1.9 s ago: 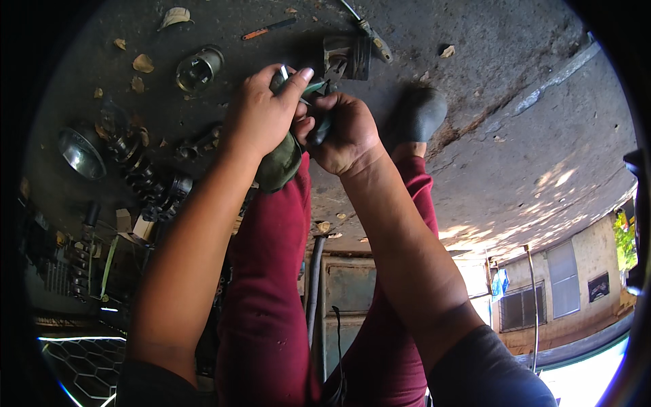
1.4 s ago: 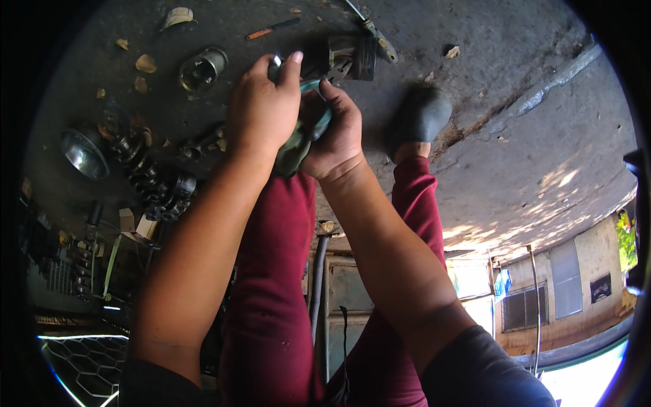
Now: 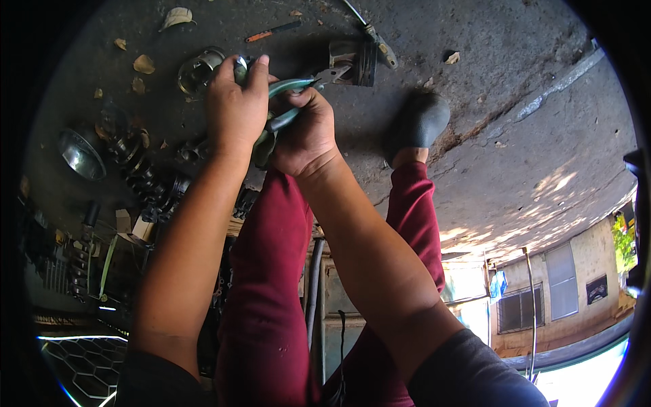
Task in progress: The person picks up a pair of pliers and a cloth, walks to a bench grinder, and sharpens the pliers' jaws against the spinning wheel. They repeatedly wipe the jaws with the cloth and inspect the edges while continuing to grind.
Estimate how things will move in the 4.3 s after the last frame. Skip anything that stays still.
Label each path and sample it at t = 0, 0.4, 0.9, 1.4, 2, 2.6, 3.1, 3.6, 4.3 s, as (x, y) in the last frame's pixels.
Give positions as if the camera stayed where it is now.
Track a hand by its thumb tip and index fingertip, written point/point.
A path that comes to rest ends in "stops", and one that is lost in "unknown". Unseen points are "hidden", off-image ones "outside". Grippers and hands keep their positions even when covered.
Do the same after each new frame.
green-handled needle-nose pliers: (311, 83) (315, 83) (318, 88) (330, 89) (339, 92) (344, 82) (318, 101) (286, 92) (404, 148)
green and dark blue cloth: (264, 140) (269, 138) (280, 143) (300, 149) (314, 150) (316, 72) (301, 151) (294, 119) (287, 79)
left hand: (266, 56)/(258, 69) (280, 52)/(258, 53) (286, 57)/(265, 60) (314, 63)/(289, 60) (323, 63)/(301, 61) (326, 65)/(309, 66) (287, 106)/(281, 96) (178, 114)/(177, 109) (294, 47)/(305, 37)
right hand: (295, 92)/(269, 77) (304, 91)/(281, 80) (315, 97)/(287, 88) (333, 98)/(306, 89) (348, 101)/(306, 77) (342, 92)/(313, 74) (315, 116)/(293, 105) (252, 121)/(252, 123) (381, 210)/(358, 150)

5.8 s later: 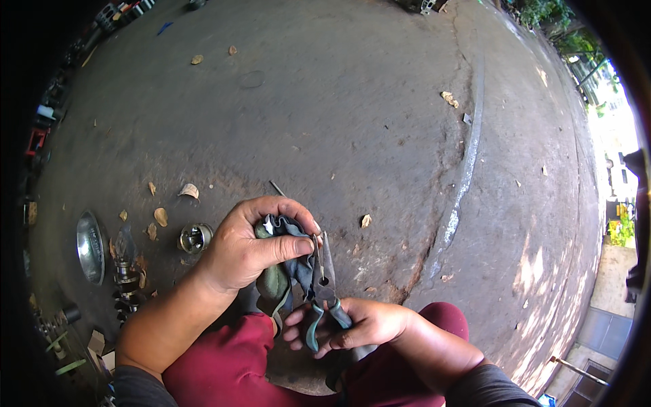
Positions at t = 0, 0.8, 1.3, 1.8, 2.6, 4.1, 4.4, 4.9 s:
green-handled needle-nose pliers: (324, 288) (339, 304) (348, 310) (337, 300) (328, 278) (337, 245) (335, 233) (340, 211)
green and dark blue cloth: (283, 267) (285, 279) (289, 284) (285, 285) (285, 278) (276, 265) (276, 258) (284, 223)
left hand: (311, 245)/(312, 229) (318, 256)/(313, 224) (326, 268)/(326, 253) (314, 268)/(318, 255) (309, 254)/(308, 245) (295, 248)/(290, 236) (289, 228)/(287, 218) (297, 193)/(297, 190)
right hand: (334, 352)/(289, 319) (356, 359)/(307, 354) (362, 363)/(328, 367) (353, 349)/(319, 346) (322, 311)/(306, 291) (347, 261)/(356, 232) (355, 246)/(368, 221) (358, 233)/(371, 208)

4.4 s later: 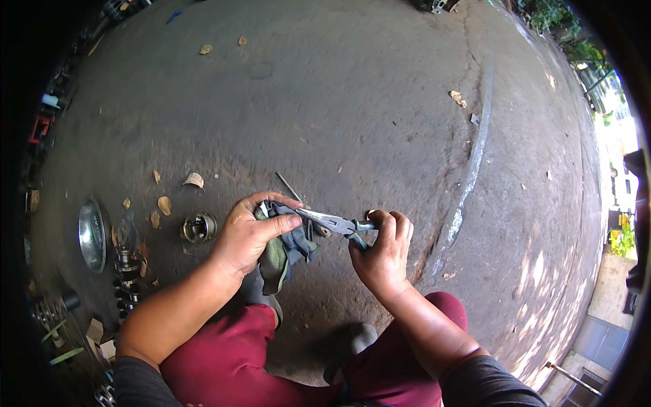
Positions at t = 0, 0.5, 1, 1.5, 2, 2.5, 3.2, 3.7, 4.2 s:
green-handled needle-nose pliers: (342, 226) (347, 205) (344, 353) (542, 406) outside outside outside (533, 406) outside
green and dark blue cloth: (283, 248) (291, 213) (134, 311) (445, 281) (619, 274) (627, 272) (600, 344) (585, 369) hidden
left hand: (297, 219)/(295, 209) (305, 184)/(305, 181) (148, 283)/(141, 269) (524, 167)/(506, 138) (562, 238)/(554, 230) (631, 270)/(628, 273) (588, 313)/(585, 314) (586, 368)/(584, 371) outside
right hand: (361, 240)/(375, 215) (364, 227)/(378, 203) (323, 365)/(313, 363) outside outside (525, 406)/(524, 404) (544, 403)/(543, 403) (537, 402)/(536, 401) outside

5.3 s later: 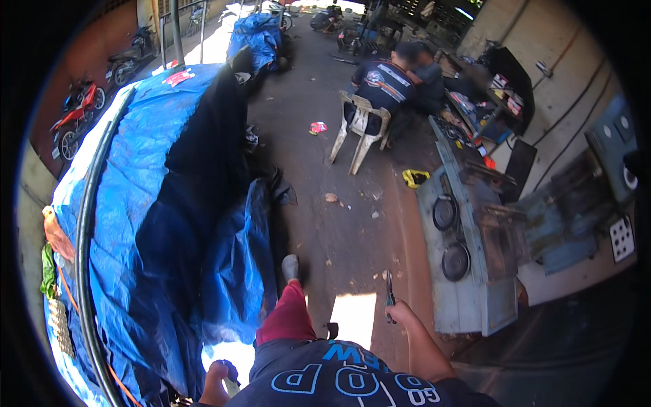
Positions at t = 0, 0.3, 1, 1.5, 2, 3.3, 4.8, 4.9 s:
green-handled needle-nose pliers: (391, 298) (357, 206) (328, 57) (338, 45) (353, 43) (396, 24) (459, 52) (460, 52)
green and dark blue cloth: (231, 381) (221, 241) (241, 112) (254, 71) (286, 50) (346, 36) hidden hidden
left hand: (229, 374)/(234, 373) (222, 227)/(221, 222) (233, 148)/(233, 151) (253, 65)/(252, 66) (293, 49)/(289, 51) (350, 37)/(350, 38) (412, 48)/(412, 49) (414, 48)/(414, 49)
right hand: (386, 318)/(387, 318) (358, 220)/(357, 216) (325, 63)/(325, 57) (335, 48)/(341, 45) (350, 44)/(355, 43) (392, 23)/(393, 24) (456, 51)/(456, 53) (458, 51)/(458, 53)

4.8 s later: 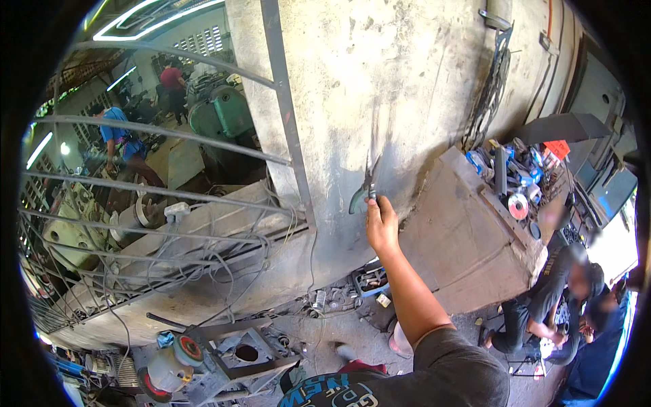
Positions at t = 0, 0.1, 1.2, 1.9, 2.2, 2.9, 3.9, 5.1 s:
green-handled needle-nose pliers: (369, 183) (371, 177) (377, 137) (376, 166) (404, 174) (403, 126) (357, 123) (343, 138)
green and dark blue cloth: hidden hidden hidden (342, 261) (311, 283) (256, 318) (296, 281) (354, 234)
left hand: (246, 385)/(245, 382) (244, 381)/(243, 377) (258, 356)/(256, 352) (366, 207)/(355, 198) (387, 203)/(384, 186) (256, 296)/(251, 278) (305, 258)/(288, 239) (370, 171)/(351, 171)
right hand: (369, 204)/(369, 205) (374, 192)/(371, 192) (382, 160)/(375, 161) (457, 242)/(408, 185) (383, 213)/(366, 197) (382, 130)/(383, 132) (331, 118)/(336, 124) (328, 143)/(329, 147)

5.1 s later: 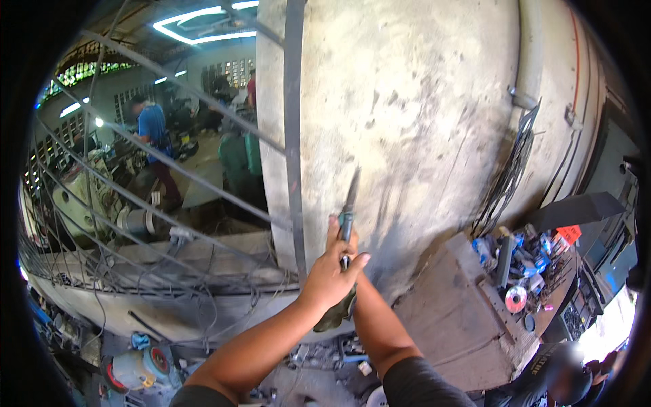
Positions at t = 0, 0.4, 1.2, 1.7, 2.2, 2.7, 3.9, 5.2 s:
green-handled needle-nose pliers: (347, 214) (328, 206) (274, 238) (252, 285) (243, 310) (236, 354) (221, 402) (205, 392)
green and dark blue cloth: (336, 310) (322, 304) (272, 333) (257, 362) (253, 376) outside outside outside
left hand: (364, 254)/(347, 248) (327, 256)/(316, 256) (256, 305)/(261, 305) (249, 343)/(251, 327) (250, 360)/(249, 342) (249, 397)/(238, 388) (186, 391)/(168, 381) (220, 404)/(215, 403)
right hand: (333, 215)/(334, 218) (328, 227)/(340, 224) (288, 291)/(290, 267) (255, 333)/(265, 302) (250, 354)/(256, 325) (250, 373)/(249, 367) outside (215, 393)/(218, 386)

